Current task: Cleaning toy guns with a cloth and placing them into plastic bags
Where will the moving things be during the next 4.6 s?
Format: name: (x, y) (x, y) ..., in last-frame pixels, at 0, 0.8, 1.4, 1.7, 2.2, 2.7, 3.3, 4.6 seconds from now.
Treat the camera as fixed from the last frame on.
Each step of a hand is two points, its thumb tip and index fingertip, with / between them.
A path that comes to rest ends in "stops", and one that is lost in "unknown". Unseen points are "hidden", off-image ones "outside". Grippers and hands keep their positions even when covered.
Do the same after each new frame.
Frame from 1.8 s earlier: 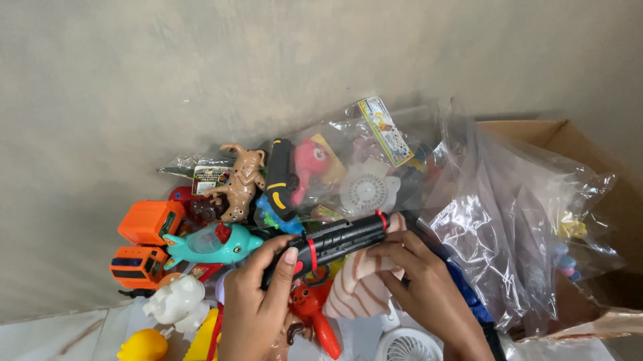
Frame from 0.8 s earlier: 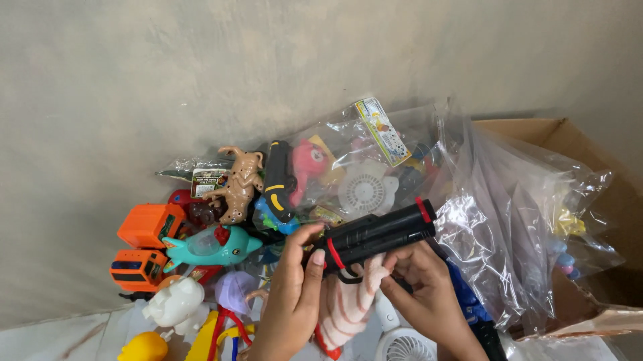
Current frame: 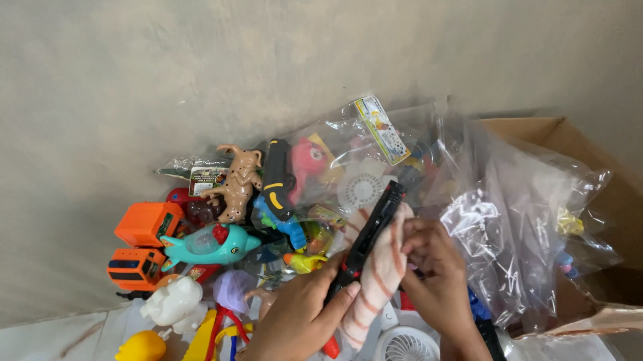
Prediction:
black toy gun with red trim: (368, 239) (358, 252) (364, 251) (367, 252) (343, 266) (344, 270) (328, 243) (339, 238)
pink striped cloth: (376, 273) (370, 274) (381, 268) (390, 280) (399, 273) (386, 271) (376, 255) (375, 271)
left hand: (350, 291)/(347, 253) (336, 307)/(329, 300) (339, 309)/(340, 297) (339, 306)/(341, 294) (311, 312)/(307, 320) (314, 311)/(312, 311) (287, 255)/(286, 235) (301, 284)/(302, 232)
right hand: (394, 262)/(402, 256) (392, 258)/(400, 257) (397, 252)/(410, 242) (409, 241)/(411, 212) (407, 241)/(410, 208) (403, 246)/(403, 212) (396, 248)/(406, 219) (408, 258)/(418, 231)

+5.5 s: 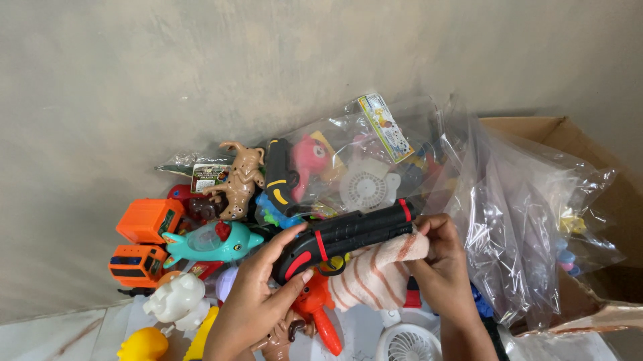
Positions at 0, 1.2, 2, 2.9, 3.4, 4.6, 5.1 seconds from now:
black toy gun with red trim: (342, 236) (377, 230) (380, 241) (363, 237) (359, 241) (365, 228) (357, 225)
pink striped cloth: (378, 273) (365, 287) (393, 276) (376, 295) (365, 300) (379, 266) (365, 265)
left hand: (305, 280)/(306, 229) (348, 272)/(344, 237) (371, 293)/(357, 255) (353, 283)/(345, 244) (347, 287)/(339, 247) (354, 290)/(352, 254) (336, 287)/(345, 259)
right hand: (406, 255)/(419, 235) (378, 281)/(384, 259) (405, 253)/(412, 242) (372, 278)/(372, 265) (371, 277)/(372, 263) (388, 276)/(390, 261) (371, 275)/(367, 264)

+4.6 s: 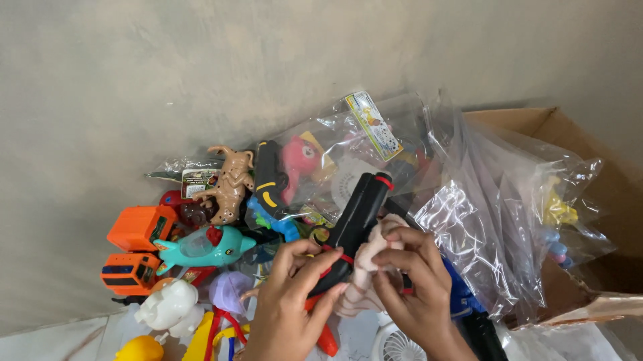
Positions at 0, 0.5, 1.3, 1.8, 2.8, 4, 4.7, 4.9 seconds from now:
black toy gun with red trim: (352, 229) (344, 226) (331, 264) (336, 248) (336, 258) (270, 206) (316, 245) (330, 246)
pink striped cloth: (368, 266) (354, 266) (362, 276) (363, 256) (383, 278) (348, 272) (362, 276) (361, 302)
left hand: (342, 291)/(338, 255) (325, 288)/(333, 260) (314, 324)/(325, 301) (321, 307)/(324, 273) (305, 276)/(311, 253) (294, 246)/(282, 219) (331, 284)/(325, 251) (338, 285)/(331, 238)
right hand: (377, 276)/(378, 260) (359, 276)/(354, 264) (372, 253)/(361, 234) (371, 258)/(378, 236) (399, 249)/(413, 230) (353, 272)/(361, 249) (361, 266)/(364, 233) (362, 268)/(361, 256)

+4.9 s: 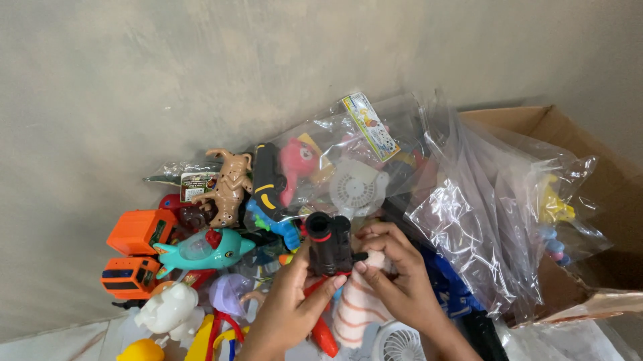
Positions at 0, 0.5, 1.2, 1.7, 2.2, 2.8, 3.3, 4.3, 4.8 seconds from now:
black toy gun with red trim: (329, 246) (344, 249) (346, 248) (341, 242) (336, 244) (303, 257) (316, 276) (329, 270) (335, 272)
pink striped cloth: (360, 301) (359, 307) (364, 309) (368, 306) (366, 306) (364, 290) (368, 291) (368, 306) (366, 304)
left hand: (337, 284)/(330, 238) (342, 282)/(340, 246) (340, 283)/(337, 248) (338, 284)/(337, 249) (336, 285)/(331, 250) (290, 291)/(294, 259) (301, 306)/(306, 273) (301, 295)/(301, 260) (255, 270)/(309, 259)
right hand: (360, 267)/(360, 256) (374, 271)/(359, 256) (373, 273)/(360, 253) (364, 272)/(362, 257) (360, 275)/(356, 257) (377, 258)/(384, 236) (377, 258)/(374, 249) (376, 260)/(376, 238) (391, 262)/(385, 239)

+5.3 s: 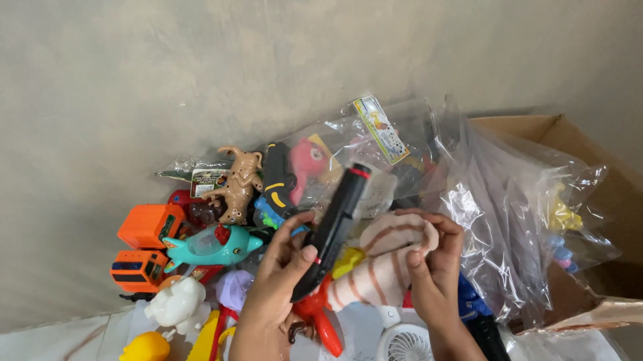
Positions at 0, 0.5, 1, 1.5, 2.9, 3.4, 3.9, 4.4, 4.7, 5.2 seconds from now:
black toy gun with red trim: (332, 231) (322, 200) (308, 197) (312, 220) (339, 252) (330, 247) (321, 242) (298, 219) (294, 207) (320, 195)
pink striped cloth: (384, 263) (360, 267) (355, 253) (357, 256) (376, 280) (376, 287) (349, 262) (347, 284) (347, 341) (347, 341)
left hand: (315, 253)/(312, 216) (337, 248)/(326, 215) (330, 251)/(312, 218) (318, 260)/(309, 229) (331, 295)/(328, 249) (323, 287)/(320, 245) (319, 276)/(312, 239) (301, 254)/(291, 222) (310, 238)/(295, 213) (298, 223)/(282, 203)
right hand: (409, 252)/(427, 219) (350, 274)/(365, 222) (351, 278)/(352, 229) (361, 283)/(352, 258) (369, 284)/(374, 243) (374, 308)/(362, 262) (364, 293)/(356, 263) (362, 293)/(343, 262) (339, 289)/(339, 242) (351, 219)/(349, 194)

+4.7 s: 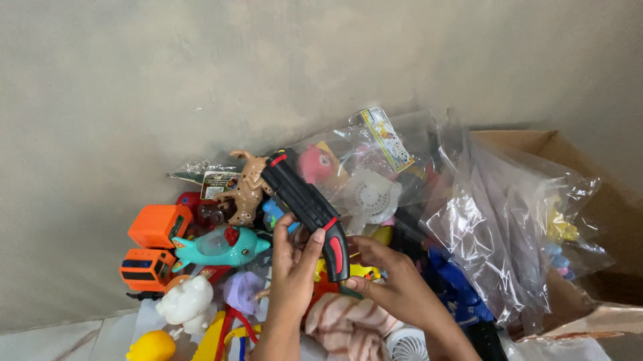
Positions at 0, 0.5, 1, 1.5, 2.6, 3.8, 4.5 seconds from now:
black toy gun with red trim: (306, 209) (330, 199) (327, 178) (359, 198) (407, 163) (379, 162) (411, 120)
black and yellow toy gun in a clear plastic bag: (288, 179) (288, 179) (293, 193) (308, 213) (218, 236) (224, 229) (217, 219)
left hand: (320, 238)/(306, 215) (309, 224)/(293, 205) (282, 220)/(285, 212) (301, 218)/(318, 211) (233, 262)/(220, 236) (238, 250)/(232, 226) (230, 241)/(223, 217)
right hand: (347, 287)/(347, 243) (359, 222)/(356, 199) (352, 205)/(355, 191) (395, 230)/(393, 205) (428, 204)/(442, 194) (385, 186)/(405, 177) (414, 159)/(441, 149)

